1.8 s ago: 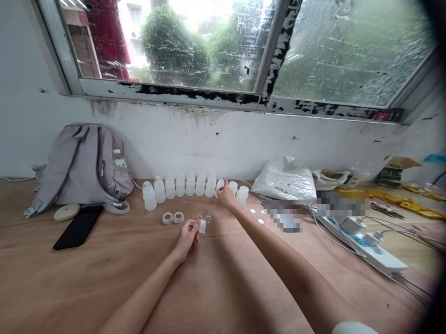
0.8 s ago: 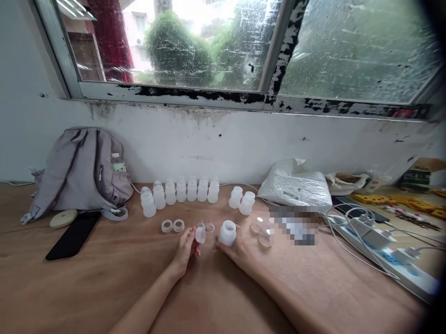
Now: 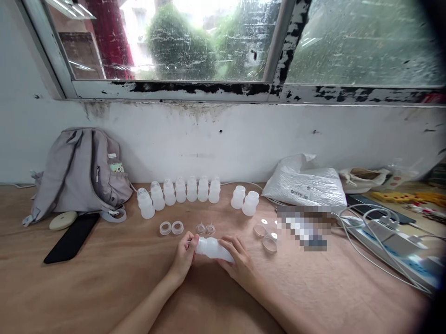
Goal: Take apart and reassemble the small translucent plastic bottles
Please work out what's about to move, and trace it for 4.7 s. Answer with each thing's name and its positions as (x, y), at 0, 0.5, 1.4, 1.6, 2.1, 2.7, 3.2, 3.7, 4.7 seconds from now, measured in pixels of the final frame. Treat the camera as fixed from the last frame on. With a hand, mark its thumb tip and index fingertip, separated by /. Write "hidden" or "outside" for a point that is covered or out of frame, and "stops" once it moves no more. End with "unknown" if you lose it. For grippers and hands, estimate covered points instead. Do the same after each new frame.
translucent plastic bottle: (220, 250) (222, 253) (223, 253) (223, 252) (223, 254) (227, 269) (211, 274) (214, 292) (209, 266)
bottle collar with nipple: (201, 245) (204, 242) (204, 245) (206, 244) (205, 245) (206, 249) (192, 257) (196, 260) (202, 239)
left hand: (198, 236)/(194, 247) (200, 239)/(201, 237) (200, 240)/(198, 237) (201, 243)/(202, 236) (201, 242)/(200, 232) (205, 246)/(204, 232) (205, 247)/(199, 240) (205, 253)/(201, 237) (215, 259)/(211, 242)
right hand: (219, 257)/(217, 243) (220, 259)/(220, 245) (220, 261)/(219, 247) (219, 258)/(218, 247) (219, 260)/(219, 247) (222, 251)/(213, 261) (210, 283)/(208, 259) (207, 276)/(209, 276) (223, 256)/(217, 255)

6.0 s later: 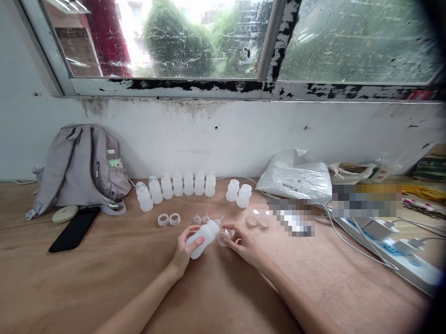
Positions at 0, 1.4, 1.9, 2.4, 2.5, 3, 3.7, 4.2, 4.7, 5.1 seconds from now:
translucent plastic bottle: (199, 242) (202, 252) (205, 259) (204, 249) (205, 238) (221, 194) (220, 189) stops
bottle collar with nipple: (213, 227) (220, 248) (223, 254) (221, 244) (222, 235) (229, 186) (225, 182) stops
clear bottle cap: (225, 238) (227, 247) (228, 253) (230, 238) (231, 235) hidden hidden (223, 175) stops
white plastic collar ring: (174, 219) (174, 219) (174, 219) (174, 219) (174, 219) (174, 219) (174, 219) (174, 219) (189, 225) (196, 228)
clear silicone nipple: (206, 218) (206, 218) (206, 218) (206, 218) (206, 218) (206, 218) (206, 218) (206, 218) (206, 220) (200, 241)
left hand: (203, 236)/(202, 228) (203, 241)/(207, 243) (200, 246)/(208, 251) (196, 236)/(200, 236) (193, 232)/(194, 227) (185, 231)/(192, 230) (188, 234)/(193, 228) (191, 231)/(191, 221) (191, 230)/(187, 219) (196, 234)/(195, 222)
right hand: (226, 238)/(223, 229) (227, 230)/(228, 246) (230, 232)/(231, 252) unknown

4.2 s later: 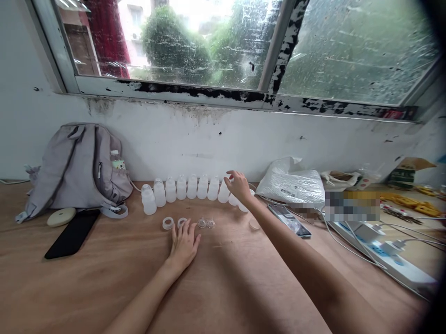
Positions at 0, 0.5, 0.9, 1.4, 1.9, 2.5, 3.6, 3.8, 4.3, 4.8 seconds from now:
white plastic collar ring: (182, 223) (195, 229) (205, 232) (210, 245) (209, 245) (214, 243) (213, 239) (216, 236) (202, 232) (202, 238)
clear silicone nipple: (210, 224) (213, 224) (209, 246) (210, 246) (210, 244) (210, 243) (210, 240) (212, 236) (197, 231) (198, 237)
left hand: (198, 235)/(198, 225) (197, 234)/(193, 223) (205, 238)/(204, 227) (209, 251)/(209, 240) (211, 250)/(211, 240) (208, 234)/(209, 237) (211, 248)/(213, 243) (211, 242)/(211, 233) (201, 230)/(201, 229) (199, 230)/(200, 239)
right hand: (226, 181)/(227, 176) (215, 228)/(215, 227) (218, 239)/(214, 233) (219, 238)/(213, 236) (218, 239)/(212, 236) (216, 243)/(213, 240) (215, 241)/(212, 236) (214, 236)/(213, 232) (216, 235)/(216, 220) (233, 203)/(238, 187)

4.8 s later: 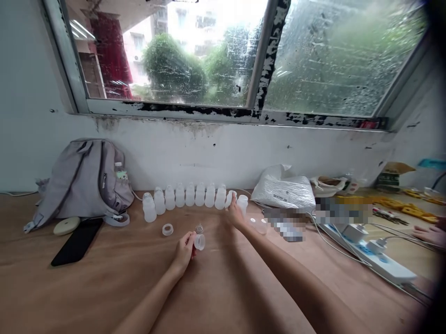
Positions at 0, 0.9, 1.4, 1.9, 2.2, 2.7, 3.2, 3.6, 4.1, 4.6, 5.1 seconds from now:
translucent plastic bottle: (230, 199) (212, 236) (209, 240) (211, 243) (212, 241) (211, 240) (212, 243) (211, 241) (203, 249) (206, 259) (206, 271)
white plastic collar ring: (199, 241) (196, 238) (198, 236) (197, 238) (197, 234) (196, 234) (198, 238) (197, 235) (189, 240) (189, 236) (194, 243)
clear silicone nipple: (195, 240) (194, 239) (193, 237) (192, 235) (192, 231) (191, 231) (192, 235) (192, 233) (183, 234) (185, 230) (191, 237)
left hand: (196, 233)/(197, 242) (193, 230)/(194, 240) (197, 231)/(195, 237) (194, 231)/(193, 235) (191, 232)/(190, 224) (191, 232)/(189, 228) (193, 232)/(188, 225) (194, 231)/(192, 229) (194, 229)/(194, 232) (196, 227)/(193, 231) (206, 238)/(202, 231)
right hand: (228, 209)/(232, 194) (208, 242)/(212, 226) (214, 245)/(207, 228) (209, 251)/(209, 237) (209, 248)/(209, 234) (209, 248)/(209, 233) (208, 250)/(207, 235) (209, 246)/(208, 236) (201, 255)/(202, 244) (204, 246)/(196, 259) (199, 284)/(196, 278)

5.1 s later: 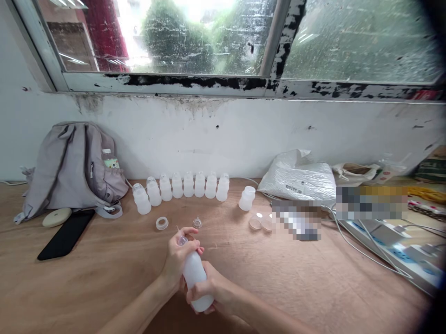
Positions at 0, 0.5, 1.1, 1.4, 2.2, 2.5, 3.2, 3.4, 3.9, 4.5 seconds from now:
translucent plastic bottle: (197, 281) (197, 247) (201, 255) (203, 254) (202, 251) (205, 259) (194, 264) (194, 264) (203, 256) (198, 250)
white plastic collar ring: (185, 246) (181, 232) (202, 232) (215, 239) (215, 237) (222, 252) (213, 261) (214, 261) (217, 251) (211, 244)
clear silicone nipple: (181, 238) (175, 225) (202, 222) (219, 233) (220, 230) (230, 249) (221, 260) (221, 260) (223, 251) hidden
clear bottle cap: (255, 222) (255, 222) (243, 220) (227, 221) (220, 231) (231, 249) (222, 260) (223, 259) (224, 250) hidden
left hand: (199, 240)/(195, 230) (198, 239)/(196, 235) (210, 256)/(203, 239) (211, 260)/(208, 239) (210, 257)/(206, 239) (214, 270)/(213, 247) (194, 243)/(199, 247) (195, 243)/(198, 250) (203, 251)/(208, 248) (194, 251)/(198, 251)
right hand: (187, 295)/(185, 286) (220, 224)/(222, 220) (243, 216)/(246, 216) (235, 218)/(227, 211) (225, 228)/(219, 225) (225, 217)/(217, 234) (213, 236)/(203, 237) (212, 236)/(203, 234) (227, 229)/(222, 238) unknown

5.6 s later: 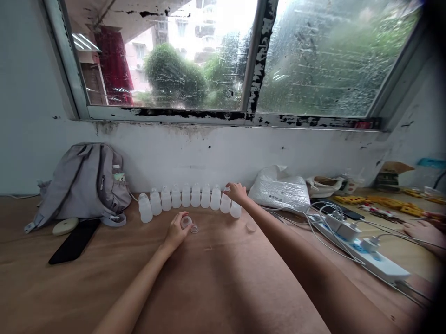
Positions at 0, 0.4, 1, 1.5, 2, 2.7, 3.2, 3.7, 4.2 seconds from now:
white plastic collar ring: (186, 222) (194, 227) (194, 229) (193, 225) (195, 229) (194, 229) (198, 225) (202, 224) (200, 230)
left hand: (192, 225)/(189, 215) (200, 230)/(196, 219) (195, 224)/(195, 225) (190, 221)/(190, 223) (190, 221)/(190, 224) (193, 220)/(192, 226) (194, 219)/(197, 221) (199, 222)/(201, 219) (194, 226)/(196, 224)
right hand: (225, 191)/(226, 187) (227, 191)/(228, 187) (226, 189)/(227, 184) (190, 229)/(191, 221) (189, 230)/(195, 228) (196, 224)/(199, 228) (203, 215)/(196, 223) (206, 217)/(200, 222) (195, 231)/(196, 229)

